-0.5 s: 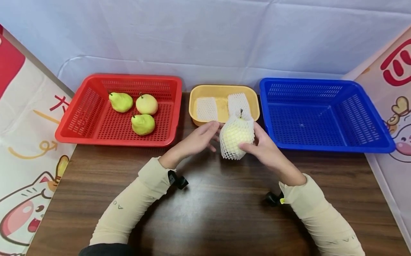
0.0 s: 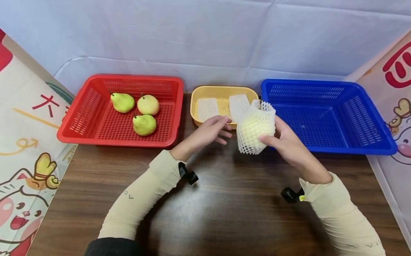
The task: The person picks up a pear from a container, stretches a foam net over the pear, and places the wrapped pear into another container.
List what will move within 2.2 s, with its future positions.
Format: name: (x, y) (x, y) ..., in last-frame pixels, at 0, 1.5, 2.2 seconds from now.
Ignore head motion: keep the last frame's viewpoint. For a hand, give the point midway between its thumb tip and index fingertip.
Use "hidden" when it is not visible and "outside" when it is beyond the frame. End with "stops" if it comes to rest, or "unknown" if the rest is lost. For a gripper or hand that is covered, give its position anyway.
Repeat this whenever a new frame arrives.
pale yellow pear in white foam net: (256, 127) (307, 87) (305, 86)
left hand: (235, 120) (276, 126) (276, 129)
right hand: (262, 125) (313, 85) (310, 82)

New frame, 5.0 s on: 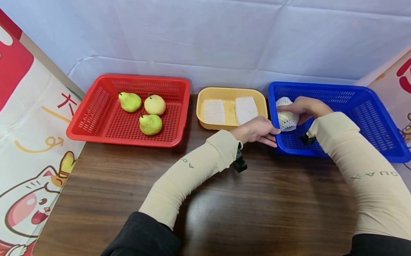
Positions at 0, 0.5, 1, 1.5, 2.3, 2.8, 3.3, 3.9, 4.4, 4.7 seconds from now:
left hand: (283, 133) (284, 132) (284, 133) (283, 133) (281, 131) (280, 130) (278, 130) (278, 134) (270, 136) (249, 125)
right hand: (288, 111) (289, 111) (290, 110) (294, 106) (301, 102) (299, 101) (298, 101) (294, 104) (285, 108) (278, 113)

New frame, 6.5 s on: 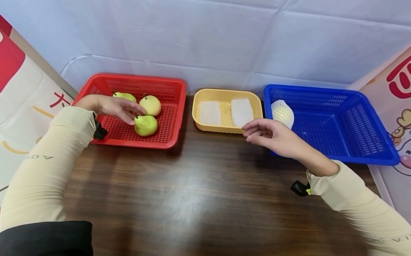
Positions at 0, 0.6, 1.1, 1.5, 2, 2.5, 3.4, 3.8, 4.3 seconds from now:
green pear: (146, 125) (146, 125) (146, 126) (146, 125) (144, 119) (137, 110) (142, 111) (152, 119) (170, 132)
left hand: (145, 119) (153, 122) (154, 124) (154, 122) (152, 115) (148, 105) (150, 109) (160, 115) (178, 127)
right hand: (250, 134) (238, 137) (216, 140) (205, 144) (200, 147) (201, 147) (203, 142) (204, 140) (206, 133)

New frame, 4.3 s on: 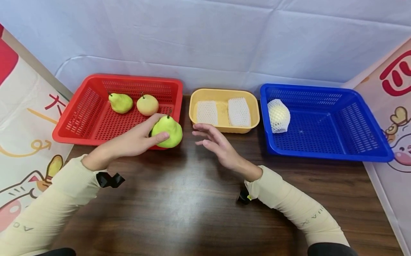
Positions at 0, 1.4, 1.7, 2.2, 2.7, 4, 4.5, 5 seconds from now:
green pear: (167, 132) (200, 146) (208, 150) (220, 153) (222, 154) (222, 157) stops
left hand: (175, 127) (206, 145) (212, 150) (223, 151) (225, 153) (225, 157) (224, 157) (214, 149)
right hand: (203, 133) (208, 143) (215, 148) (226, 152) (228, 155) stops

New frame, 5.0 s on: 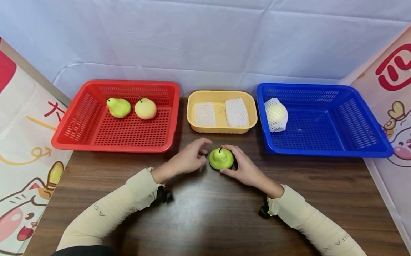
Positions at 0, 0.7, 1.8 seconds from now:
left hand: (213, 150) (218, 126) (211, 106)

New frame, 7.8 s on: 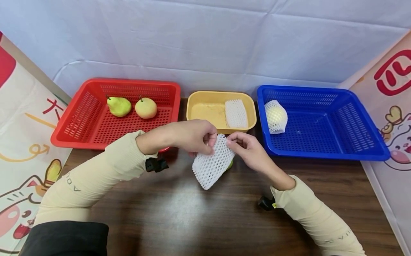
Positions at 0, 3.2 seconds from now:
white foam net: (213, 161) (232, 152)
left hand: (215, 151) (224, 131)

